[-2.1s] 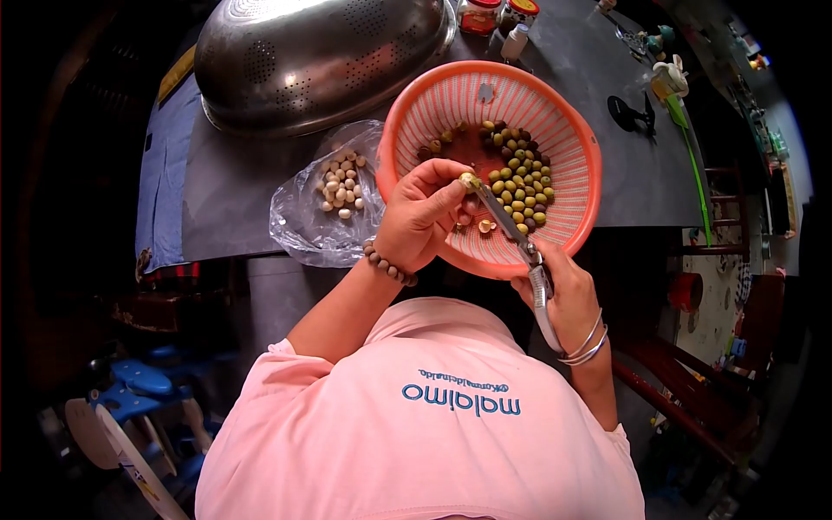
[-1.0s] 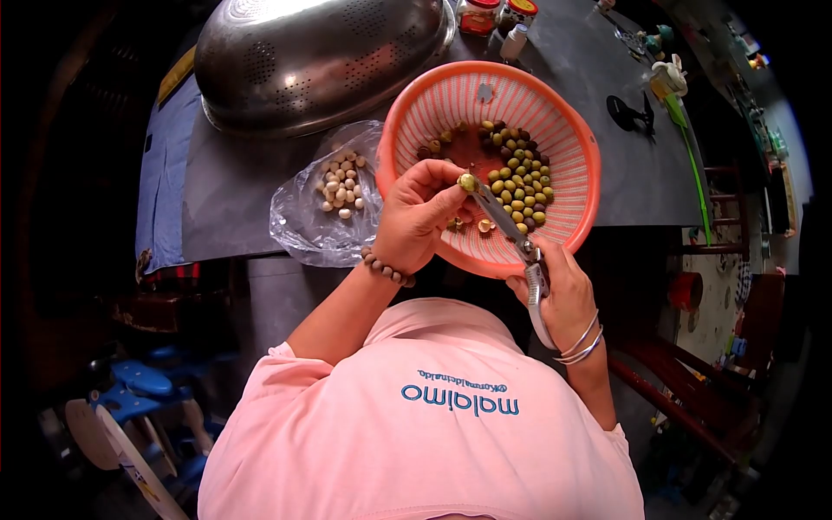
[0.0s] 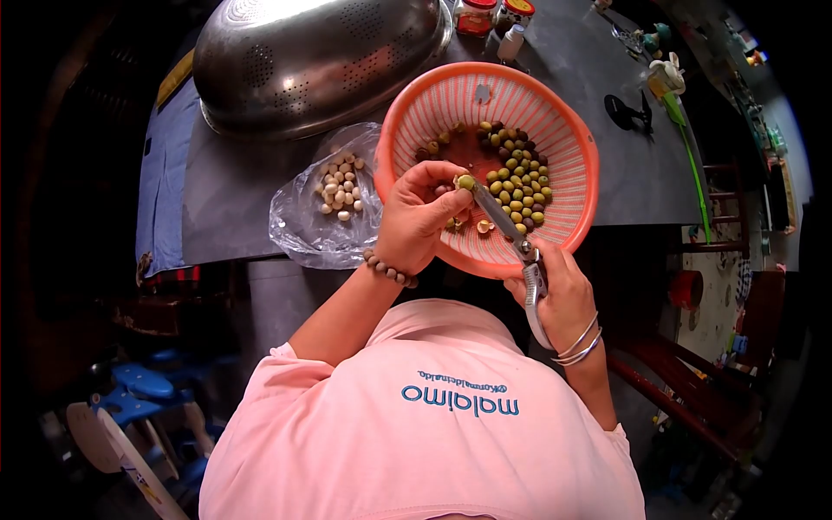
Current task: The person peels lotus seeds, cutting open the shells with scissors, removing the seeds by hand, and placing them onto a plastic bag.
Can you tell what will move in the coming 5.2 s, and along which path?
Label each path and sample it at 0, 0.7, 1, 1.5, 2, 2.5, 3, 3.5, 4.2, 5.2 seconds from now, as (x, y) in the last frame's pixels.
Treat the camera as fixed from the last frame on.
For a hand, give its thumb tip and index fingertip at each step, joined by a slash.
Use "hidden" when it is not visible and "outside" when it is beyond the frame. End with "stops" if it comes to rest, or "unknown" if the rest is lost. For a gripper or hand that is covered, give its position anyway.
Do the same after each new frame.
gray-handled scissors: (528, 252) (527, 256) (528, 251) (528, 252) (524, 259) (525, 247) (523, 254) (573, 241) (593, 251) (602, 252)
lotus seed: (465, 183) (472, 185) (467, 180) (461, 187) (465, 188) (425, 168) (457, 185) hidden hidden hidden
left hand: (458, 199)/(460, 172) (458, 194)/(465, 175) (458, 193)/(461, 169) (457, 197)/(460, 174) (456, 200)/(457, 176) (421, 171)/(424, 150) (453, 198)/(455, 181) (333, 192)/(333, 181) (491, 208)/(493, 206) (494, 217)/(503, 210)
right hand: (508, 283)/(534, 246) (511, 287)/(525, 251) (509, 277)/(535, 247) (509, 284)/(534, 248) (508, 293)/(521, 257) (510, 277)/(533, 251) (517, 287)/(533, 250) (557, 270)/(578, 238) (577, 277)/(597, 249) (588, 276)/(606, 251)

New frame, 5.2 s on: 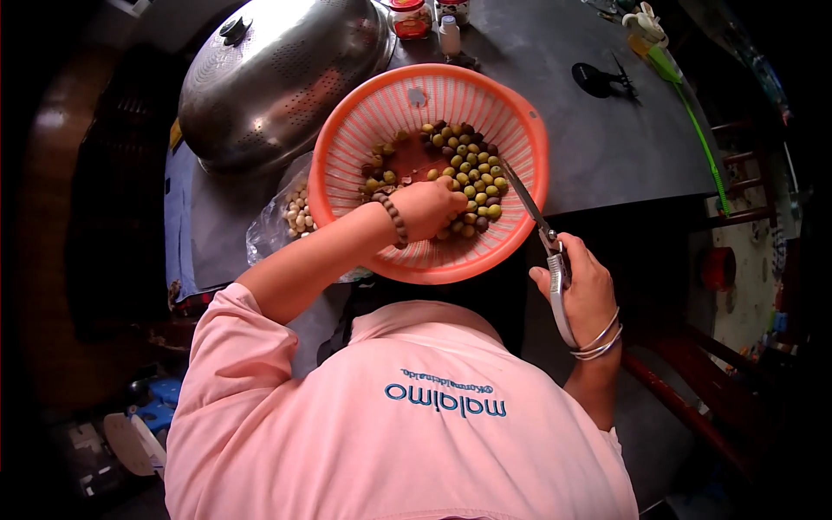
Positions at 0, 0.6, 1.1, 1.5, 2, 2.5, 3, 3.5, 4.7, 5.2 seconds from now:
gray-handled scissors: (551, 243) (485, 225) (463, 218) (458, 224) (466, 232) (467, 237) (462, 239) (459, 236) (457, 252) (458, 261)
lotus seed: hidden (402, 159) (385, 169) (372, 167) (381, 178) (378, 174) (377, 177) (372, 172) (364, 187) (367, 190)
left hand: (441, 220)/(452, 212) (390, 157)/(420, 154) (380, 175)/(392, 151) (365, 175)/(374, 156) (377, 181)/(379, 165) (371, 179)/(377, 165) (368, 179)/(378, 169) (360, 178)/(375, 164) (358, 197)/(360, 179) (362, 198)/(363, 182)
right hand: (535, 274)/(557, 242) (473, 257)/(485, 207) (455, 253)/(458, 198) (452, 261)/(455, 207) (460, 267)/(464, 216) (456, 266)/(464, 220) (455, 267)/(457, 225) (441, 268)/(453, 224) (446, 278)/(450, 239) (442, 299)/(450, 256)

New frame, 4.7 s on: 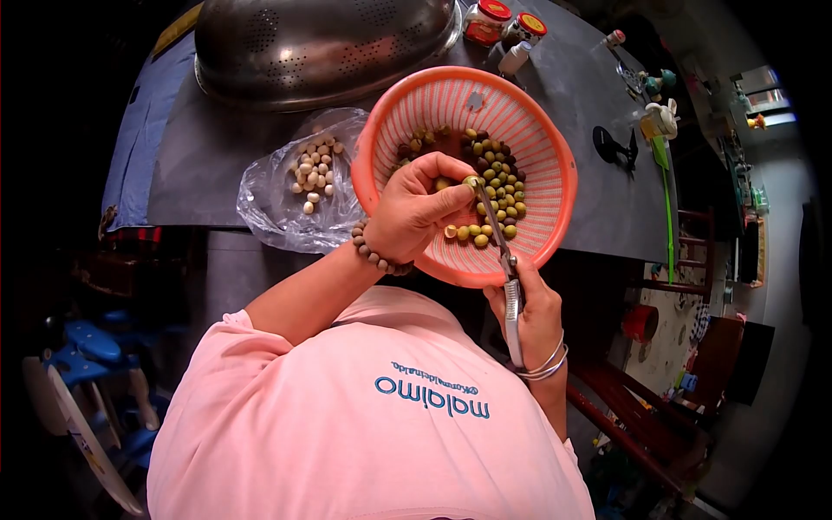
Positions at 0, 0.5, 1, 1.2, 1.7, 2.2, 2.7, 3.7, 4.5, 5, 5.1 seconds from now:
right hand: (490, 286)/(505, 252) (481, 303)/(498, 266) (493, 282)/(519, 246) (491, 280)/(518, 244) (489, 284)/(507, 255) (490, 284)/(519, 246) (494, 285)/(516, 251) (482, 290)/(502, 259) (503, 289)/(515, 259) (489, 295)/(505, 259) (487, 292)/(502, 258)

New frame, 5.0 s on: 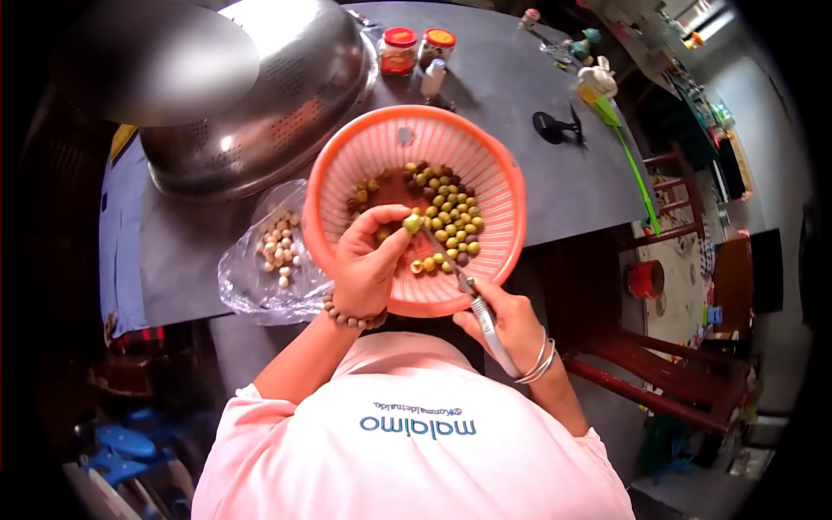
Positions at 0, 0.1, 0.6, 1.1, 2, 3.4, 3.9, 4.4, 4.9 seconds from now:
lotus seed: (412, 225) (410, 222) (395, 224) (376, 219) hidden hidden hidden hidden hidden
left hand: (402, 233)/(402, 209) (400, 230)/(402, 208) (394, 230)/(393, 209) (374, 230)/(373, 212) (281, 236)/(275, 227) (380, 233)/(387, 213) (392, 242)/(390, 224) (393, 247)/(391, 229) (388, 248)/(387, 231)

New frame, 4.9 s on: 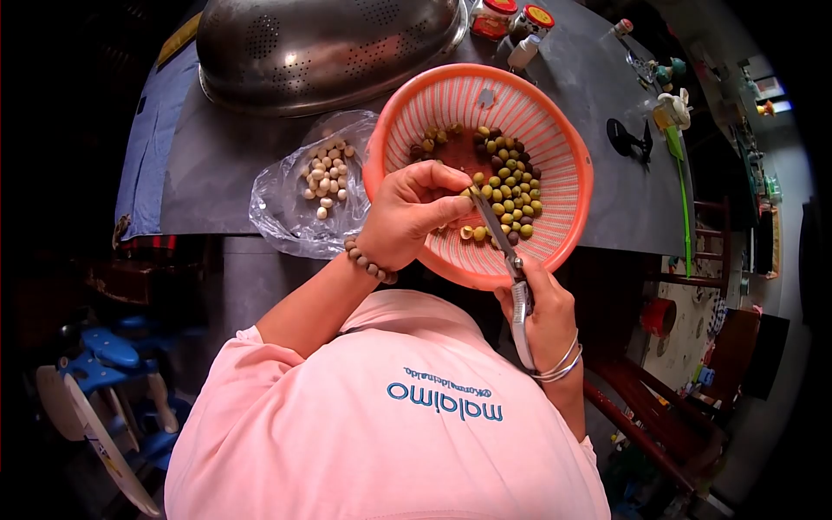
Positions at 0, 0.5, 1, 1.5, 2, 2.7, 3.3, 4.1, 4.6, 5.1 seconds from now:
left hand: (461, 205)/(464, 187) (460, 187)/(471, 169) (463, 201)/(465, 183) (459, 196)/(462, 181) (461, 198)/(460, 178) (454, 196)/(465, 180) (456, 192)/(452, 172) (452, 191)/(463, 178) (454, 200)/(455, 180) (457, 207)/(458, 178)

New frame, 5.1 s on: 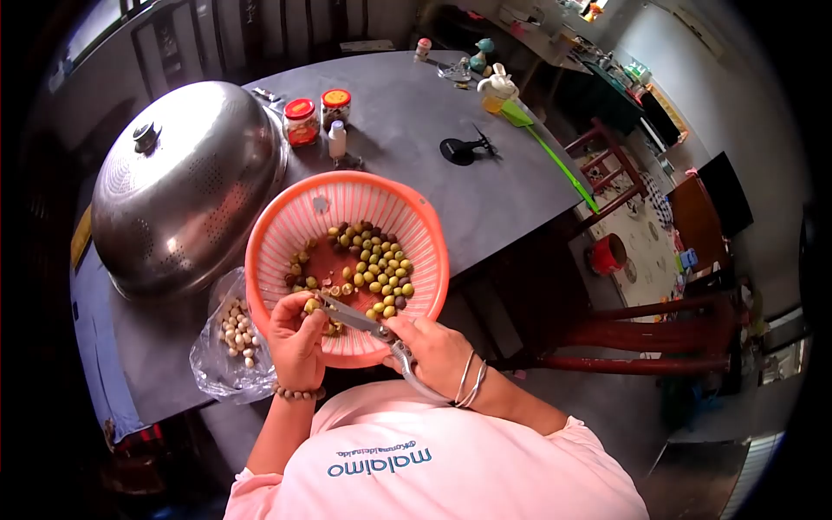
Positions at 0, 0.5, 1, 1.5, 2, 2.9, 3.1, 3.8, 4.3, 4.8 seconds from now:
lotus seed: (313, 307) (315, 306) (319, 302) (314, 299) (305, 306) (281, 301) (279, 304) (287, 303) (282, 302) (303, 298)
left hand: (318, 315)/(308, 294) (313, 313)/(308, 297) (313, 313)/(311, 295) (311, 310)/(306, 293) (309, 318)/(299, 302) (284, 312)/(272, 299) (275, 308)/(269, 294) (287, 308)/(285, 297) (280, 305)/(281, 295) (305, 303)/(303, 293)

